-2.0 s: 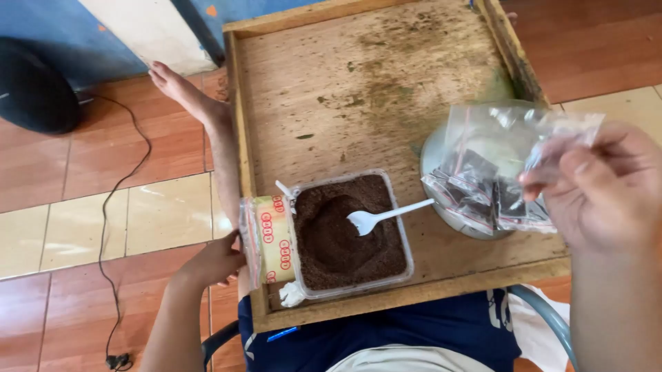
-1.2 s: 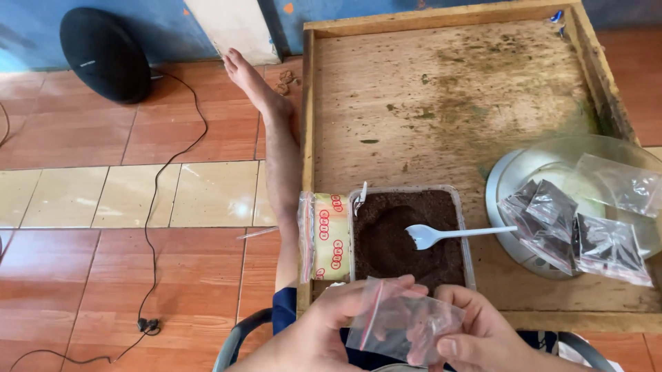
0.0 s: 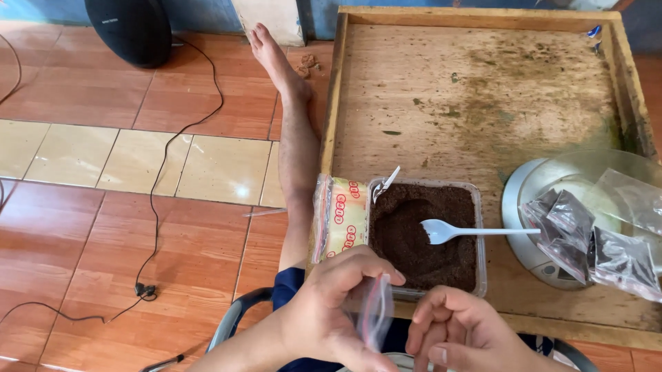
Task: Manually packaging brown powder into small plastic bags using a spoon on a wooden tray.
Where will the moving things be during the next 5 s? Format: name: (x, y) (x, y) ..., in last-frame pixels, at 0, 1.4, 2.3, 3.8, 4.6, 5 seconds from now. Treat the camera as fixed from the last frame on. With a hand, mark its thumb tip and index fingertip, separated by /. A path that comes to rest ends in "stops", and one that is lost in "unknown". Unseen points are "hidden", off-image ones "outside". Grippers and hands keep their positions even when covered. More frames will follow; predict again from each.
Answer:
small clear zip bag: (374, 313) (417, 330) (410, 319) outside (356, 339) (337, 255)
left hand: outside/(396, 277) (438, 358)/(434, 287) (429, 347)/(420, 295) outside/(433, 344) outside/(363, 306) (343, 293)/(331, 214)
right hand: (430, 350)/(420, 326) (423, 335)/(429, 337) (459, 320)/(456, 337) (435, 324)/(426, 323) (440, 344)/(416, 331) (513, 242)/(515, 213)

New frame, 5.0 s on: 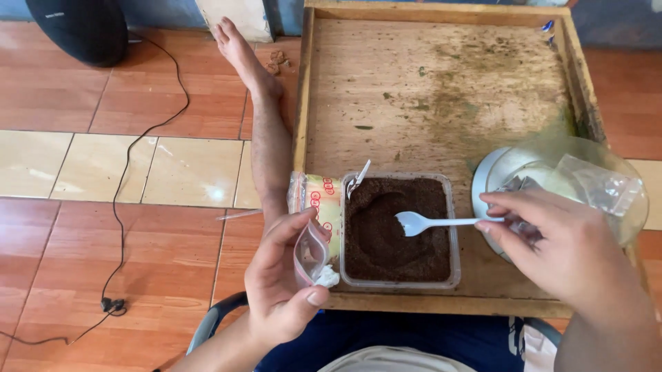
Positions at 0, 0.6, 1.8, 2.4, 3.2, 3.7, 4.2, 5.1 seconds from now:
white plastic spoon: (442, 222) (434, 227) (421, 239) (445, 223) (440, 240) (448, 225) (423, 257) (448, 225)
small clear zip bag: (311, 255) (337, 253) (340, 252) (355, 240) (354, 241) (354, 238) (358, 247) (348, 237)
left hand: (319, 293)/(303, 214) (352, 282)/(332, 217) (358, 276)/(341, 214) (367, 252)/(356, 215) (369, 256)/(356, 209) (369, 256)/(352, 207) (379, 263)/(365, 216) (365, 257)/(348, 207)
right hand: (483, 229)/(483, 200) (451, 264)/(442, 253) (437, 270)/(429, 260) (471, 230)/(460, 223) (475, 259)/(466, 249) (474, 227)/(464, 222) (454, 283)/(441, 277) (484, 225)/(473, 219)

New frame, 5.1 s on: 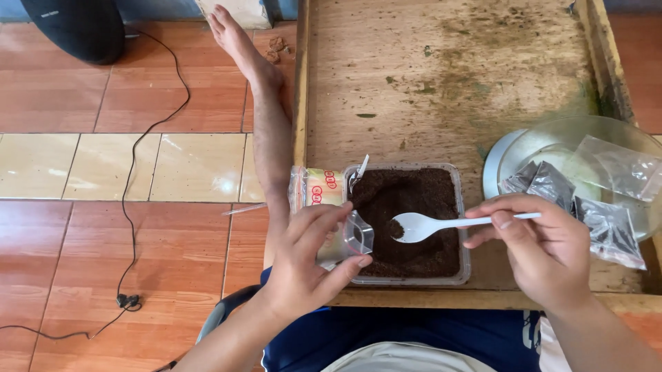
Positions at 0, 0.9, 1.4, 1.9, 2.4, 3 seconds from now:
white plastic spoon: (455, 223) (466, 238) (440, 220) (463, 228) (461, 220) (461, 213)
small clear zip bag: (349, 238) (357, 242) (332, 235) (351, 250) (338, 238) (357, 242)
left hand: (367, 258)/(348, 206) (372, 266)/(355, 209) (342, 261)/(334, 200) (366, 273)/(353, 216) (357, 260)/(339, 204) (372, 261)/(356, 212)
right hand: (495, 221)/(483, 214) (532, 243)/(515, 234) (471, 221)/(455, 215) (532, 227)/(516, 222) (501, 233)/(487, 225) (519, 215)/(503, 205)

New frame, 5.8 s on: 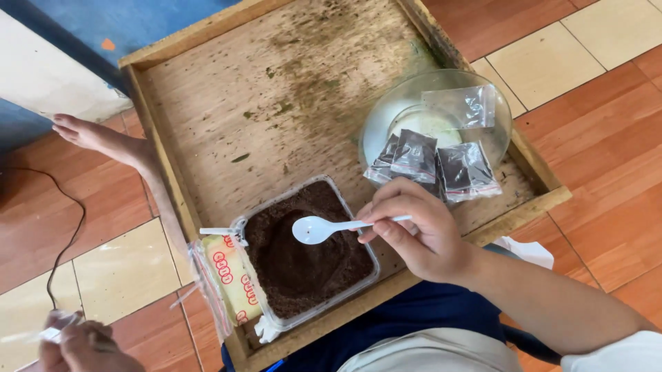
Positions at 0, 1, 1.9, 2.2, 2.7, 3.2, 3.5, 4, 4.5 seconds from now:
white plastic spoon: (345, 225) (346, 249) (322, 259) (315, 249) (306, 274) (311, 249) (312, 290) (303, 270) (313, 262)
small clear zip bag: (62, 329) (109, 307) (133, 298) (141, 303) (153, 299) (148, 303) (148, 302) (166, 293) (169, 287)
left hand: (81, 322)/(80, 308) (110, 302)/(111, 293) (151, 294)/(117, 286) (165, 293)/(127, 282) (173, 289)/(138, 275) (168, 294)/(135, 281) (174, 293)/(140, 281) (187, 286)/(154, 274) (191, 282)/(162, 270)
right hand: (380, 223)/(362, 219) (378, 236)/(358, 238) (353, 266)/(345, 259) (346, 264)/(340, 257) (338, 291)/(331, 282) (347, 279)/(342, 273) (354, 303)/(347, 298) (343, 293)/(336, 289) (348, 278)/(341, 272)

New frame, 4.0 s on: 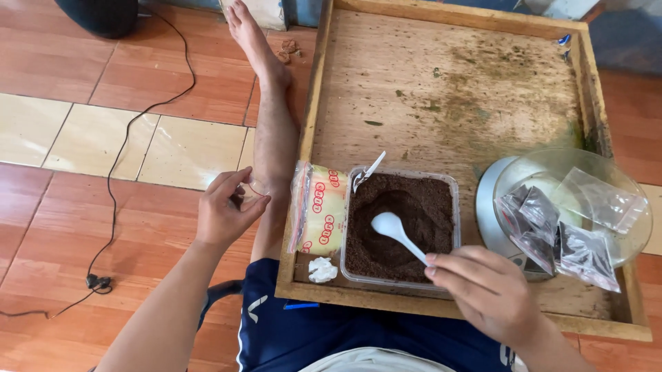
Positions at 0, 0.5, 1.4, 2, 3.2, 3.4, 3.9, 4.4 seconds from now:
white plastic spoon: (409, 244) (419, 243) (433, 245) (454, 233) (475, 256) (467, 262) (448, 248) (487, 243)
small clear zip bag: (248, 193) (247, 192) (246, 191) (236, 193) (407, 232) (411, 241) (360, 216) (403, 243)
left hand: (265, 199)/(250, 173) (264, 199)/(251, 174) (262, 200)/(250, 174) (254, 196)/(240, 171) (425, 244)/(421, 202) (430, 252)/(423, 208) (382, 231)/(359, 179) (420, 248)/(414, 209)
right hand: (437, 283)/(429, 276) (446, 274)/(439, 266) (460, 271)/(453, 259) (489, 252)/(482, 240) (517, 291)/(503, 274) (523, 297)/(503, 282) (481, 260)/(468, 254) (544, 262)/(529, 251)

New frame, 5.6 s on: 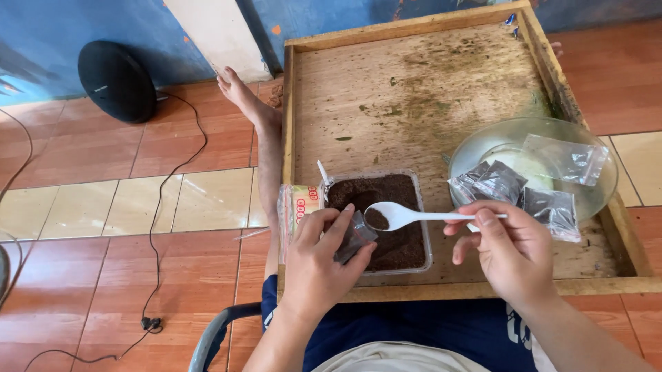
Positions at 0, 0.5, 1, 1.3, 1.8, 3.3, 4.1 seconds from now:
white plastic spoon: (428, 216) (432, 222) (436, 213) (421, 232) (409, 235) (428, 218) (413, 220)
small clear zip bag: (354, 236) (341, 236) (344, 238) (351, 238) (345, 231) (345, 233) (340, 230)
left hand: (369, 242)/(352, 207) (354, 254)/(341, 207) (365, 255)/(342, 207) (374, 247)/(352, 207) (362, 237)/(336, 201) (364, 238)/(340, 205) (357, 235)/(334, 201)
right hand: (477, 223)/(458, 218) (471, 240)/(458, 237) (480, 216)/(467, 213) (473, 248)/(457, 244) (425, 252)/(420, 242) (477, 231)/(460, 223) (441, 235)/(431, 223)

